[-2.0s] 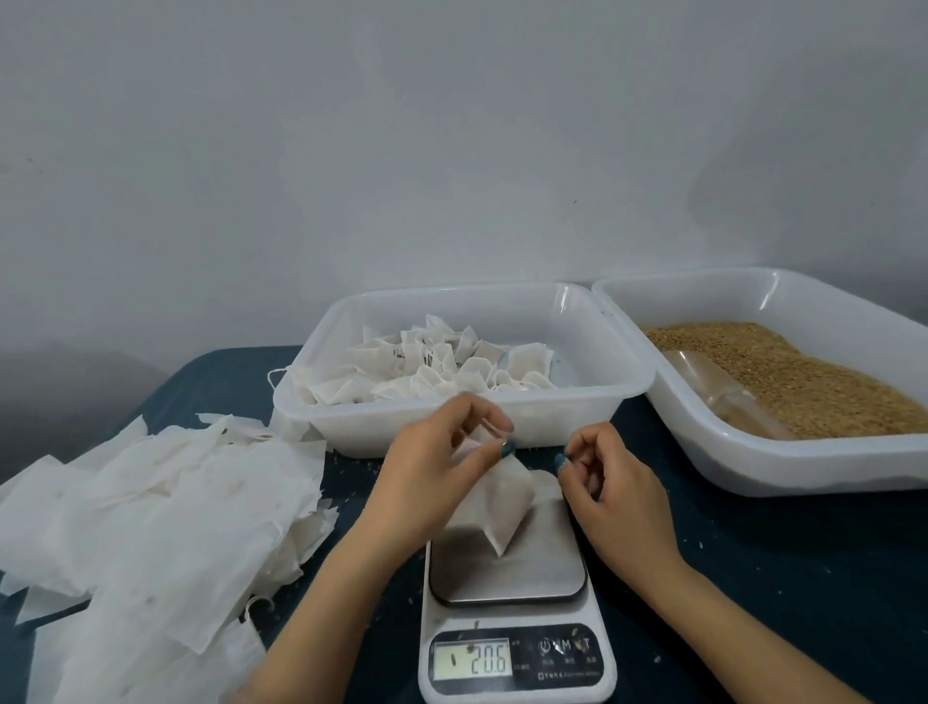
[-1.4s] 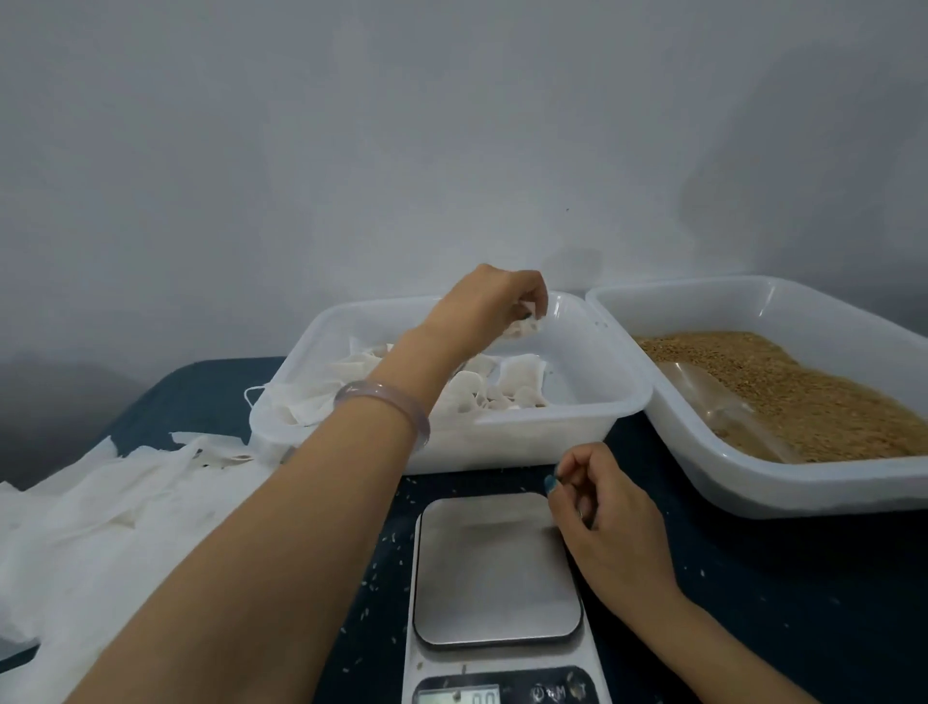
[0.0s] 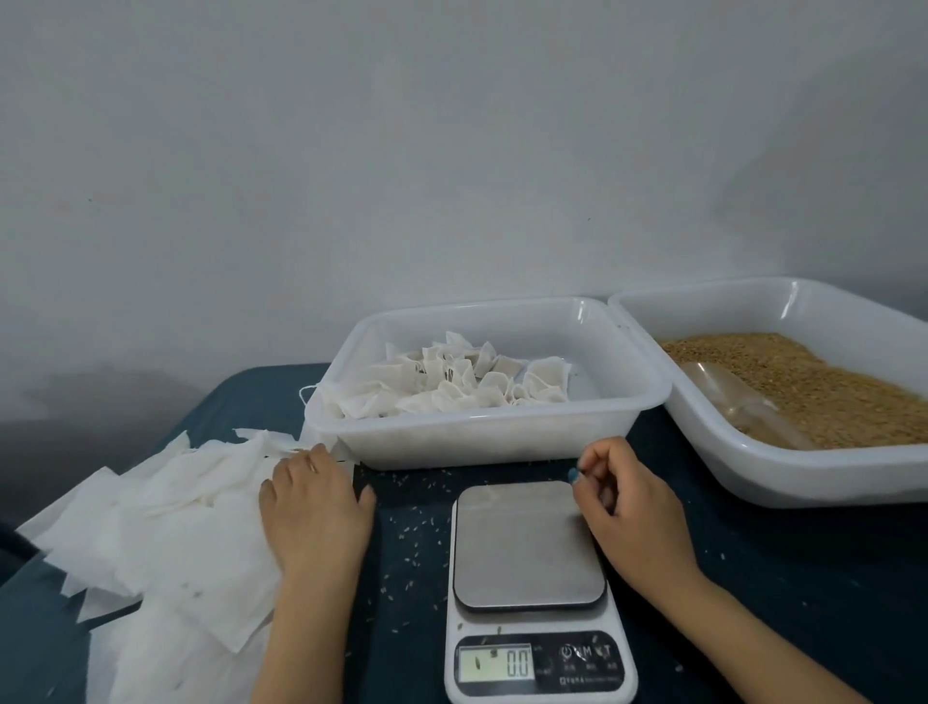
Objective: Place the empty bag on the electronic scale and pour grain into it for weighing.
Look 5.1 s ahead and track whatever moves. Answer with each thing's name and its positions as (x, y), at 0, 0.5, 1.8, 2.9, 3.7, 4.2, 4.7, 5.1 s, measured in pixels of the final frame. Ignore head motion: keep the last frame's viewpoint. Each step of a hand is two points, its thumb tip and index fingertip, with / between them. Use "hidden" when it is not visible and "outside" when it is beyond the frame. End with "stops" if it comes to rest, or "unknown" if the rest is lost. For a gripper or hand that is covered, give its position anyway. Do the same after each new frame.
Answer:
white drawstring filter bag: hidden hidden (327, 414) (493, 452) (488, 459) (487, 458) (497, 461) (512, 464)
left hand: (358, 480)/(313, 452) (349, 494)/(325, 460) (290, 414)/(314, 419) (499, 462)/(491, 446) (526, 480)/(507, 437) (526, 480)/(508, 439) (536, 490)/(517, 448) (485, 445)/(483, 435)
right hand: (575, 485)/(582, 480) (575, 487)/(582, 482) (558, 482)/(566, 481) (545, 489)/(531, 480) (544, 492)/(534, 483) (553, 487)/(537, 477) (555, 487)/(543, 476) (560, 475)/(574, 468)

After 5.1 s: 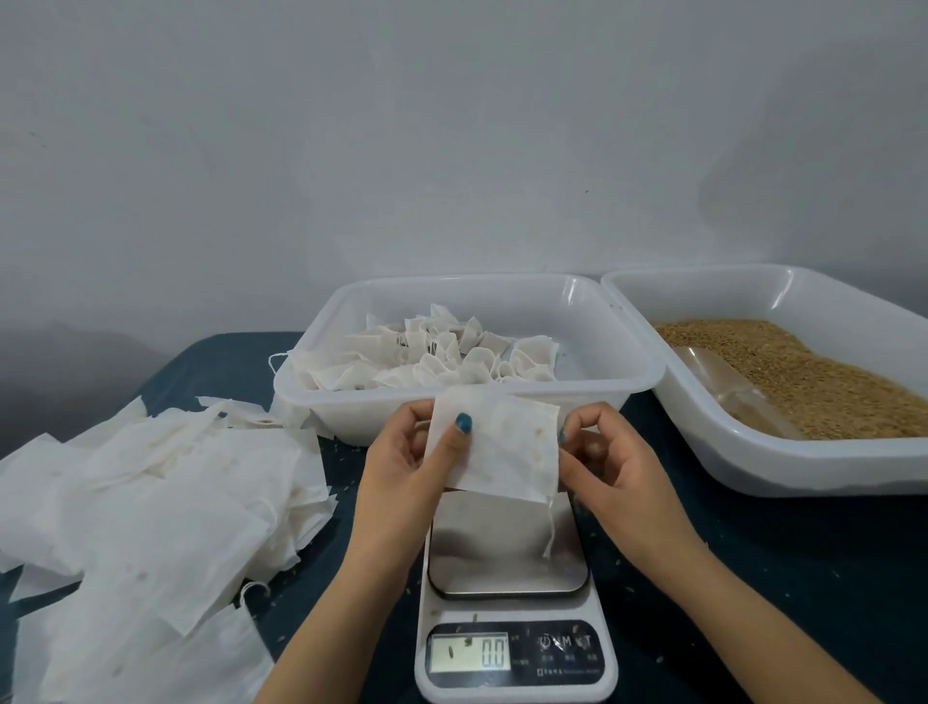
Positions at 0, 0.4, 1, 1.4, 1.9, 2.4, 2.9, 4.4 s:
white drawstring filter bag: (496, 444) (503, 449) (515, 464) (508, 472) (508, 490) (513, 486) (490, 460) (500, 471)
left hand: (468, 423)/(466, 412) (481, 433)/(472, 418) (571, 522)/(511, 381) (541, 499)/(519, 431) (541, 511)/(538, 454) (539, 514)/(526, 482) (494, 472)/(494, 453) (511, 488)/(509, 460)
right hand: (546, 458)/(561, 450) (569, 430)/(541, 456) (552, 449)/(554, 471) (503, 514)/(526, 468) (505, 504)/(508, 478) (522, 486)/(527, 481) (738, 343)/(749, 332) (760, 382)/(768, 414)

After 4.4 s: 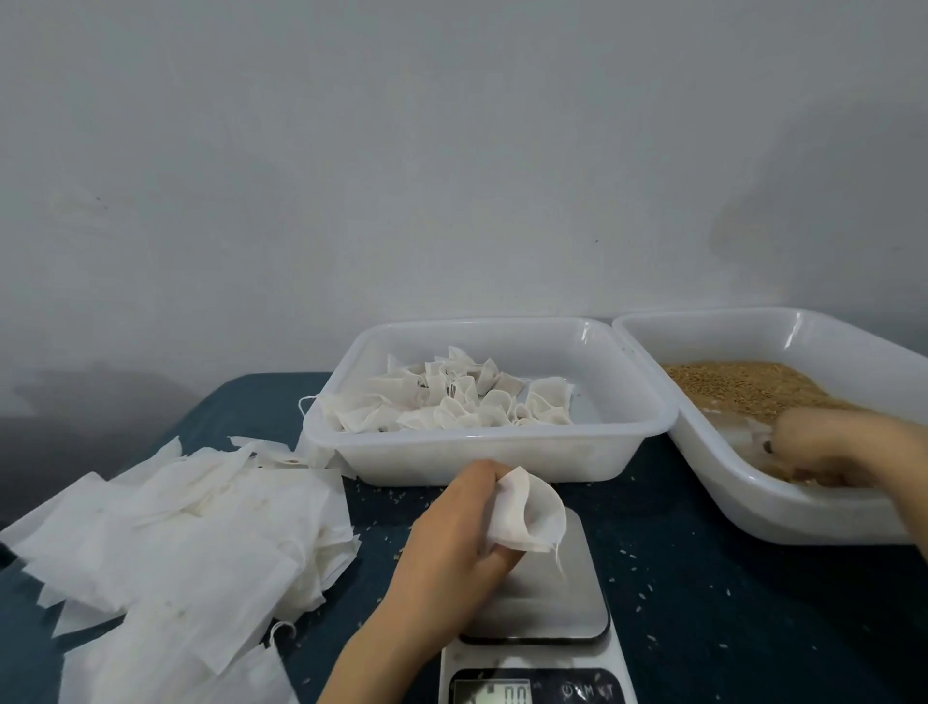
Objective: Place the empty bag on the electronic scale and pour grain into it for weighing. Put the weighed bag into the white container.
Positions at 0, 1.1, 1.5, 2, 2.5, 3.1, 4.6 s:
white drawstring filter bag: (521, 515) (500, 502) (487, 502) (507, 519) (515, 533) (497, 527) (501, 530)
clear plastic scoop: (744, 438) (689, 353) (614, 428) (604, 446) (603, 440) (627, 413) (745, 387)
left hand: (531, 532)/(529, 505) (526, 523)/(520, 494) (508, 517)/(497, 490) (539, 534)/(520, 502) (551, 543)/(532, 511) (533, 521)/(528, 495) (535, 530)/(535, 504)
right hand: (773, 427)/(783, 459) (724, 380)/(710, 380) (697, 422)/(656, 393) (676, 400)/(635, 380) (682, 373)/(638, 359) (718, 400)/(683, 394) (775, 395)/(795, 418)

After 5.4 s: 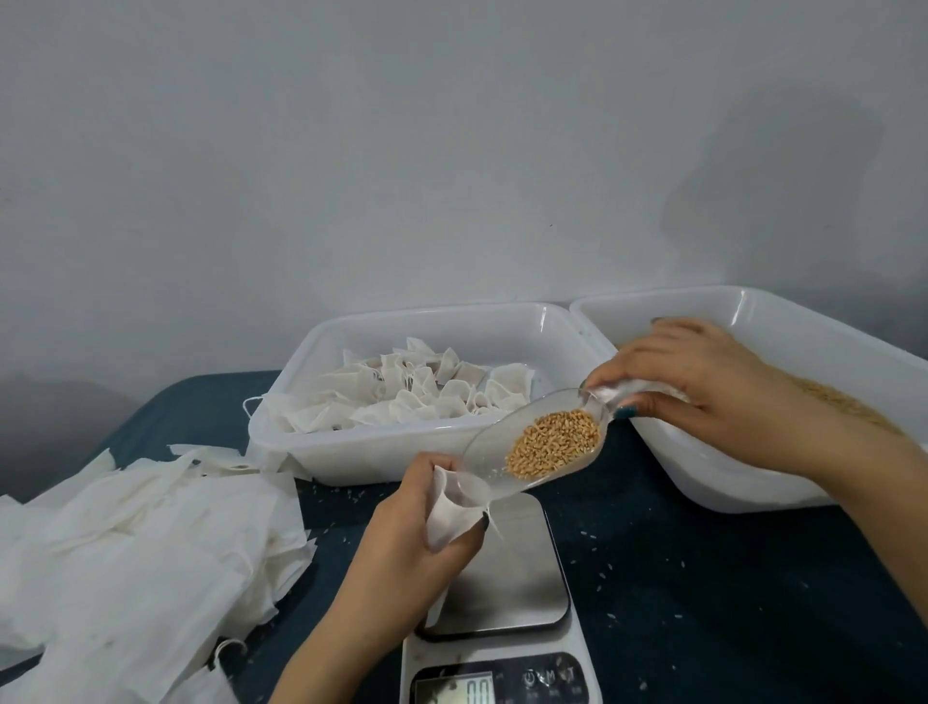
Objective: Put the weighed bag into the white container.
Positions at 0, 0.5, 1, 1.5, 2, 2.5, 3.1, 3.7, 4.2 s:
white drawstring filter bag: (452, 518) (464, 528) (450, 513) (398, 490) (474, 502) (477, 544) (471, 545) (483, 542) (494, 509)
clear plastic scoop: (548, 437) (538, 437) (548, 425) (673, 349) (712, 427) stops
left hand: (485, 524)/(468, 487) (495, 536)/(480, 485) (478, 513)/(476, 487) (420, 443)/(440, 471) (463, 441)/(488, 457) (449, 468)/(462, 461) (409, 455)/(410, 455) (464, 476)/(454, 500) (500, 437)/(485, 451)
right hand: (614, 403)/(586, 386) (596, 376)/(569, 361) (638, 411)/(602, 396) (708, 361)/(722, 385) (575, 401)/(559, 394) (546, 471)/(545, 492) (542, 476)/(551, 507) (511, 489)/(514, 476) (463, 530)/(460, 491)

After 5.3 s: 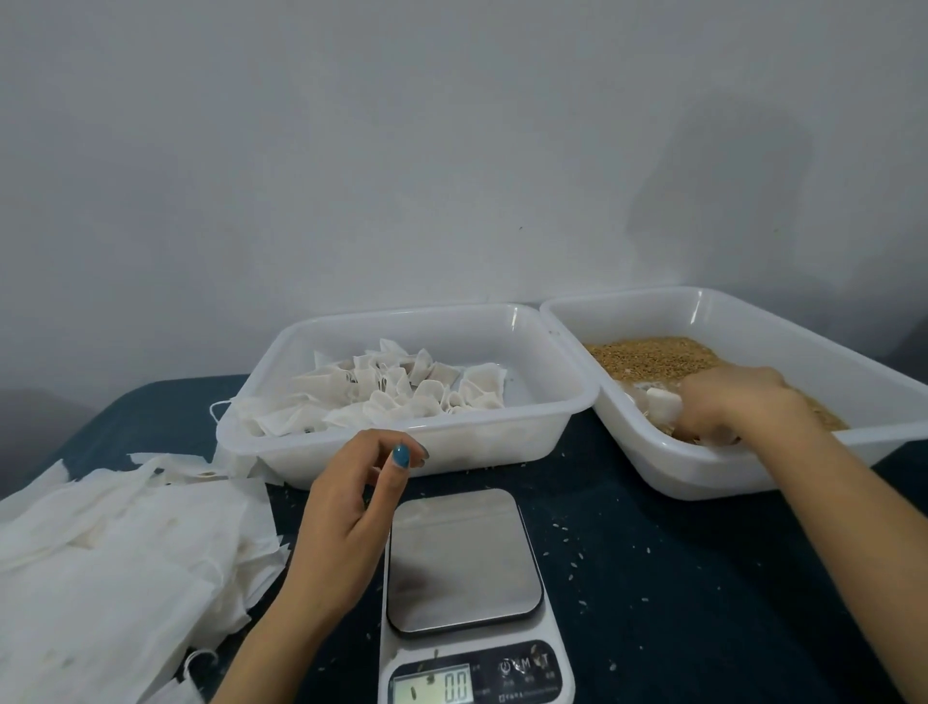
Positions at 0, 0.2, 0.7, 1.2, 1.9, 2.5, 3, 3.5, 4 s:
white drawstring filter bag: (661, 406) (663, 406) (668, 391) (603, 399) (466, 505) (444, 527) stops
left hand: (397, 446)/(419, 455) (400, 450)/(422, 460) (411, 454)/(427, 466) (446, 480)/(444, 465) (444, 462)/(447, 464) (419, 479)/(425, 472) (388, 468)/(396, 461) (388, 473)/(393, 463) (405, 475)/(404, 473)
right hand: (679, 420)/(698, 418) (679, 423)/(694, 412) (650, 409)/(678, 419) (539, 408)/(550, 395) (482, 464)/(484, 474) (535, 446)/(528, 487) (537, 450)/(538, 493) stops

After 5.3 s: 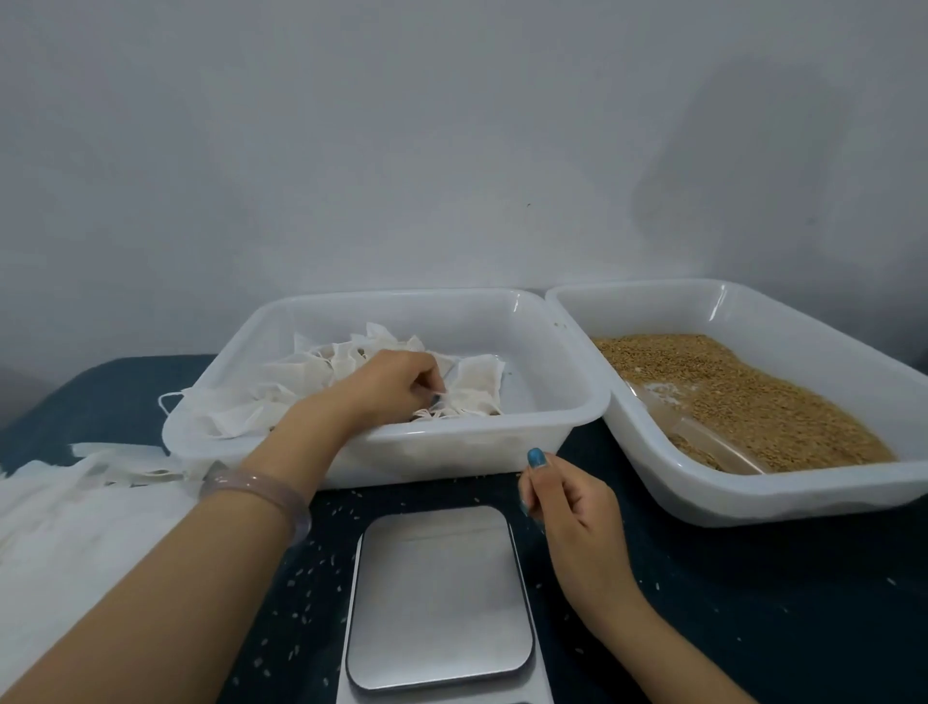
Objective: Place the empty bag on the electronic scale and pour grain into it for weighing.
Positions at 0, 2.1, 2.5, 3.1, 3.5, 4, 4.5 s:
white drawstring filter bag: hidden hidden hidden (350, 491) (436, 538) (448, 500) (401, 478)
left hand: (426, 393)/(439, 394) (189, 486)/(184, 499) unknown
right hand: (534, 462)/(533, 519) (532, 465)/(529, 523) (528, 463)/(529, 523) (480, 491)/(464, 495) (478, 479)/(480, 508) (488, 470)/(480, 496) (457, 512)/(449, 498)

